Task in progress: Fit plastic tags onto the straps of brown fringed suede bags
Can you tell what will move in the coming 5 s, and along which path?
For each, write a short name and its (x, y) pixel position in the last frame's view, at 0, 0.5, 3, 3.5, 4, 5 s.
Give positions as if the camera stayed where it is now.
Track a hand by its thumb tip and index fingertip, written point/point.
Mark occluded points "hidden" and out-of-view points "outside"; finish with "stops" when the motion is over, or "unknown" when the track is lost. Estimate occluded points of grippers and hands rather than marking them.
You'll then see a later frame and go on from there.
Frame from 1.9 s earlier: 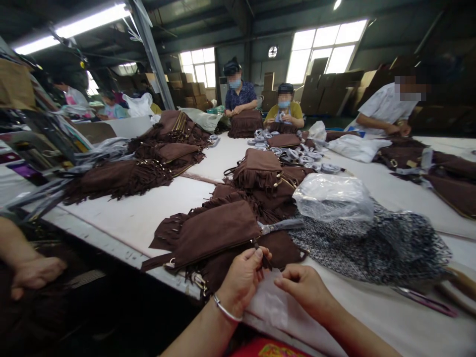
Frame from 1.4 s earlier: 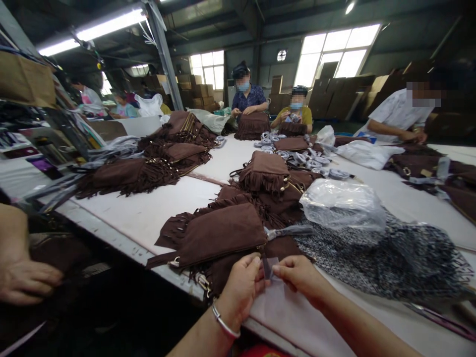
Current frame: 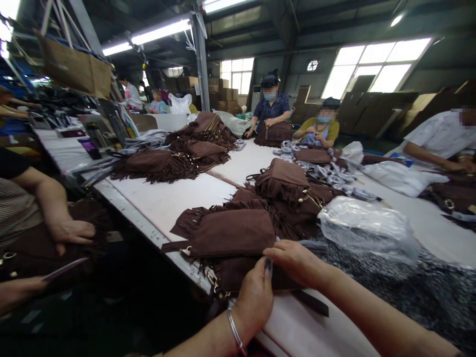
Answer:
small clear plastic sleeve: (269, 265) (267, 268) hidden hidden (271, 269) (267, 278)
left hand: (272, 268)/(277, 258) (274, 275)/(272, 270) unknown
right hand: (275, 260)/(267, 262) (274, 261)/(273, 270) unknown

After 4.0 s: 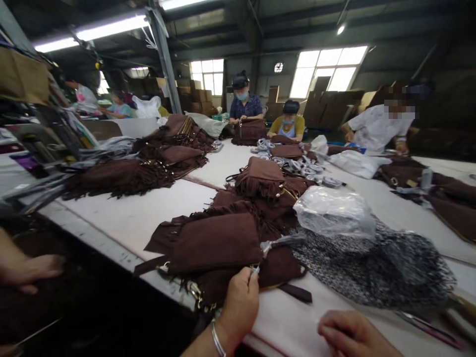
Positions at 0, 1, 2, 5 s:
brown fringed suede bag: (217, 251) (215, 257) (214, 262) hidden
small clear plastic sleeve: (254, 271) (253, 280) (251, 290) hidden
left hand: (255, 272)/(259, 285) (250, 287)/(256, 288) (250, 290)/(253, 308) (260, 165)/(254, 163)

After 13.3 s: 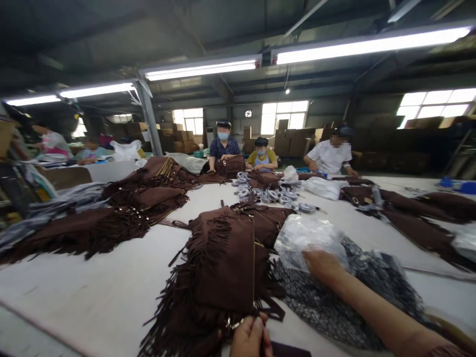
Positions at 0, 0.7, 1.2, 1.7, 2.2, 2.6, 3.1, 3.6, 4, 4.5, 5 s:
small clear plastic sleeve: hidden (280, 334) outside (286, 350) outside outside outside outside outside (268, 351) (263, 337)

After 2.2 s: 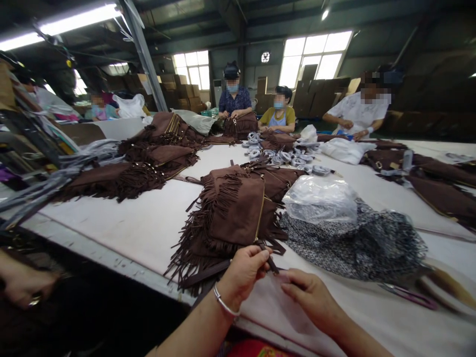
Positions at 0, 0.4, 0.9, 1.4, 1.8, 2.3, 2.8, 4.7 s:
small clear plastic sleeve: (286, 300) (286, 291) (277, 287) (280, 294) (280, 294) (268, 270) (264, 262) (226, 286)
left hand: (273, 252)/(272, 256) (274, 260)/(273, 266) (269, 254)/(268, 259) (269, 247)/(269, 253) (269, 250)/(268, 257) (266, 261)/(269, 262) (264, 261)/(266, 269) (228, 286)/(233, 298)
right hand: (282, 285)/(278, 286) (278, 270)/(273, 274) (279, 272)/(280, 280) (280, 277)/(277, 280) (279, 274)/(277, 280) (262, 249)/(261, 259) (263, 246)/(265, 260) (236, 281)/(228, 284)

